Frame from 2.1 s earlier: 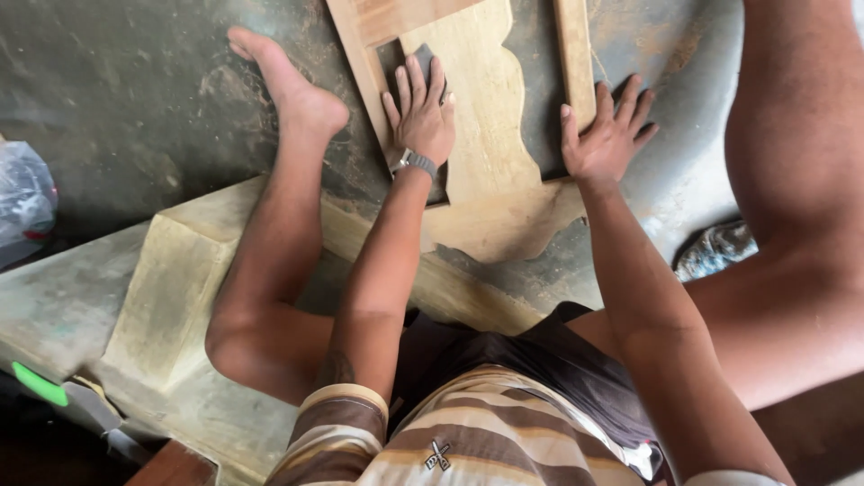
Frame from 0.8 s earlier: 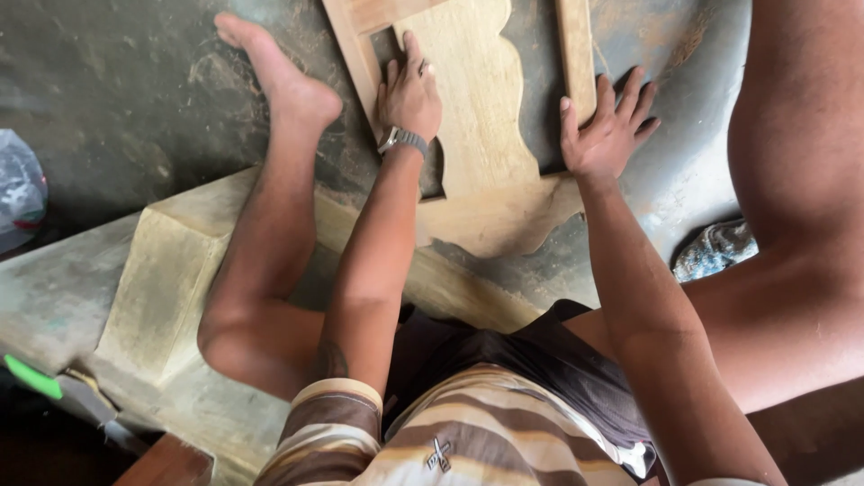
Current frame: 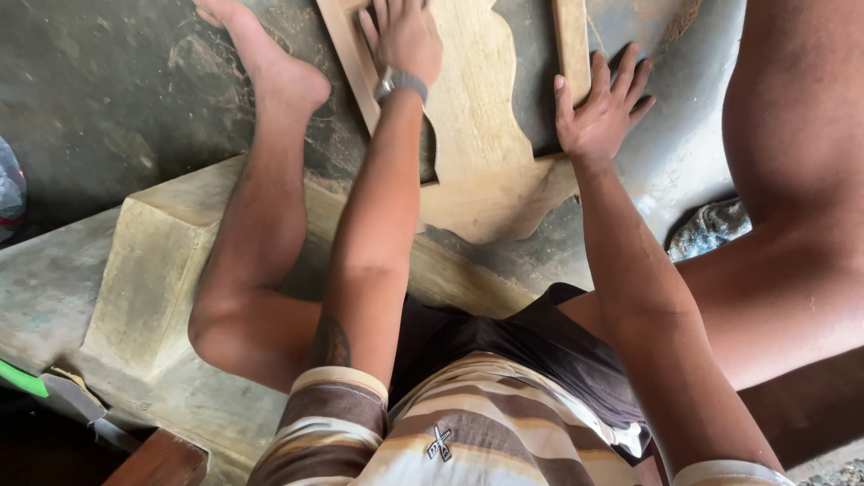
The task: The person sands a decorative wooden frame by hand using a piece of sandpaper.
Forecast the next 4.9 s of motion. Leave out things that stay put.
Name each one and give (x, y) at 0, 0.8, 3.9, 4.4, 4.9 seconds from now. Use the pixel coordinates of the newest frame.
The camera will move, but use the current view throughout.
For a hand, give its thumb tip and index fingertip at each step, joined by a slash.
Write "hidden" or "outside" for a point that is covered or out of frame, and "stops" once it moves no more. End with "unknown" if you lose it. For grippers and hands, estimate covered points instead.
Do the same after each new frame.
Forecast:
grey sandpaper piece: hidden (447, 55) (502, 106) (502, 112) (503, 119)
left hand: (427, 19)/outside (473, 69)/(447, 25) (544, 131)/(511, 75) unknown
right hand: (560, 79)/(595, 52) (555, 70)/(592, 44) (593, 46)/(584, 32) (593, 57)/(583, 42) (579, 30)/(598, 2)

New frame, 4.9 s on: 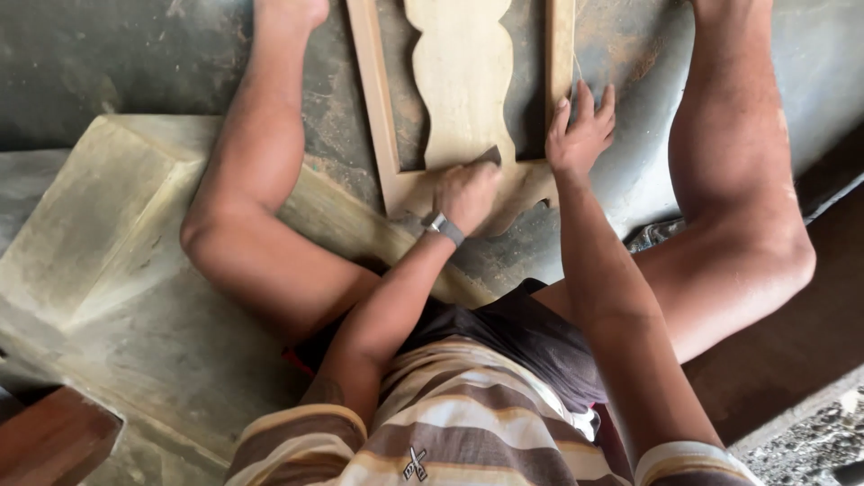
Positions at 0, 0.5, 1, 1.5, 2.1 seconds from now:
grey sandpaper piece: (487, 159) (481, 141) (542, 126) (510, 133) (445, 128)
decorative wooden chair frame: (463, 78) (463, 78) (459, 47) (444, 42) (459, 74)
left hand: (489, 175)/(492, 183) (442, 112)/(441, 114) (405, 115)/(382, 122) (378, 89)/(360, 86) (433, 126)/(433, 114)
right hand: (559, 98)/(574, 80) (494, 139)/(491, 142) (555, 132)/(559, 140) (523, 132)/(529, 146) (485, 140)/(455, 150)

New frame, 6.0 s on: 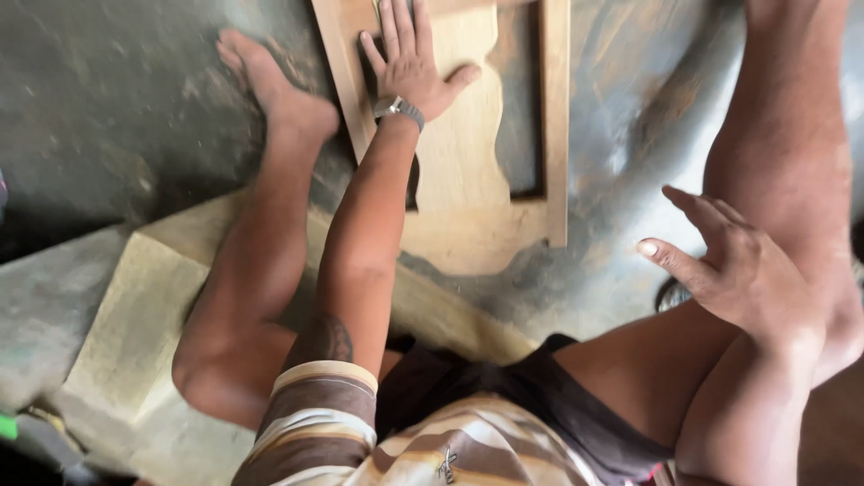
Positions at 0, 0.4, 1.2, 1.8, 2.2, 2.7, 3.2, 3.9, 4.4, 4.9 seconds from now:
grey sandpaper piece: hidden hidden (456, 178) (474, 170) (487, 164) (505, 156) hidden hidden hidden hidden
left hand: (304, 36)/(269, 32) (505, 194)/(467, 139) (506, 221)/(476, 166) (522, 95)/(468, 33) (550, 127)/(505, 52) (555, 195)/(524, 142) (564, 18)/outside (545, 15)/outside (545, 125)/(491, 77) (542, 30)/outside
right hand: (644, 239)/(667, 180) (649, 224)/(673, 166) (628, 183)/(657, 137) (666, 149)/(700, 109) (681, 228)/(708, 163) (673, 202)/(702, 141) (683, 180)/(714, 120) (691, 201)/(723, 136) (698, 211)/(721, 143) (698, 205)/(725, 147)

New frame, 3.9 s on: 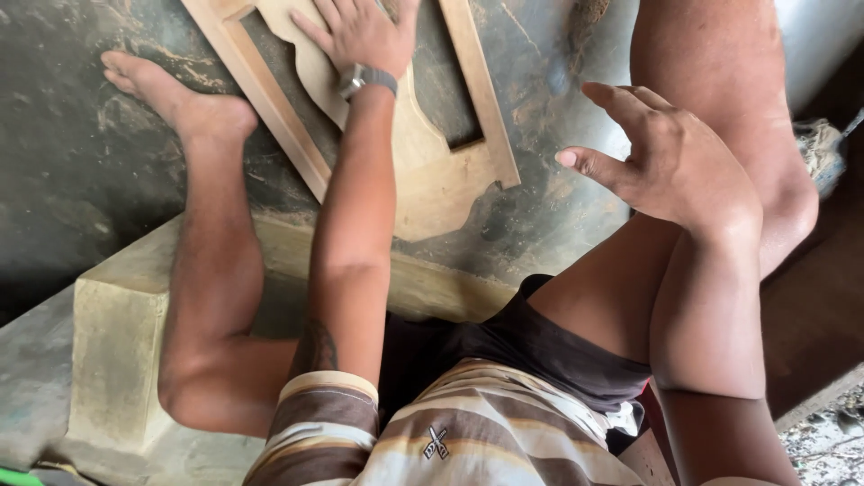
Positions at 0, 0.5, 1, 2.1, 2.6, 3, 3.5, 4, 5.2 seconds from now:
grey sandpaper piece: hidden hidden hidden (424, 136) (428, 149) (431, 159) hidden hidden (418, 149)
left hand: outside (458, 99)/(393, 66) (425, 7)/outside (487, 156)/(431, 114) unknown
right hand: (564, 159)/(592, 84) (574, 167)/(592, 91) (579, 158)/(605, 91) (581, 193)/(603, 120) (588, 197)/(610, 122) (579, 215)/(591, 135) (587, 179)/(612, 108) (586, 180)/(612, 107) (551, 169)/(574, 99)

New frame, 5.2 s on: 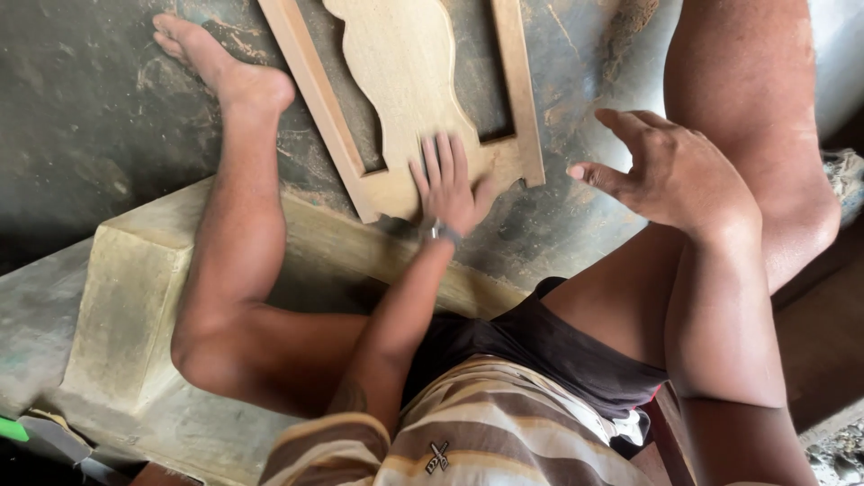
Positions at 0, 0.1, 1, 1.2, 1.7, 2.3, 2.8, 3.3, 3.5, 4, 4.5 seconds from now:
grey sandpaper piece: (439, 149) (440, 157) hidden hidden (431, 166) hidden hidden hidden hidden (436, 153) hidden
left hand: (150, 23)/(156, 47) (151, 25)/(156, 46) (158, 38)/(156, 62) (152, 39)/(156, 66) (142, 28)/(148, 54) (239, 84)/(219, 88) (477, 8)/outside (484, 158)/(440, 116) outside (488, 173)/(443, 132) (443, 32)/outside
right hand: (573, 173)/(598, 110) (572, 184)/(595, 116) (569, 210)/(587, 139) (586, 223)/(606, 151) (556, 228)/(568, 157) (564, 212)/(583, 142) (568, 206)/(588, 135) (566, 208)/(581, 140) (575, 203)/(597, 134) (572, 205)/(588, 134) (583, 191)/(602, 125)

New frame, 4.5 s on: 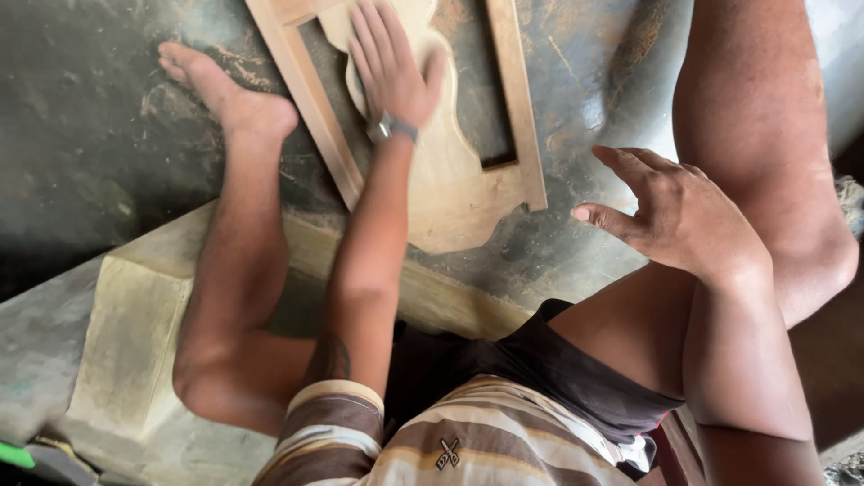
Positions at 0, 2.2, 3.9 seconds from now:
left hand: (441, 50)/(387, 13) (180, 68)/(176, 81) (446, 72)/(393, 20)
right hand: (579, 215)/(597, 148) (587, 231)/(610, 164) (554, 201)/(573, 138)

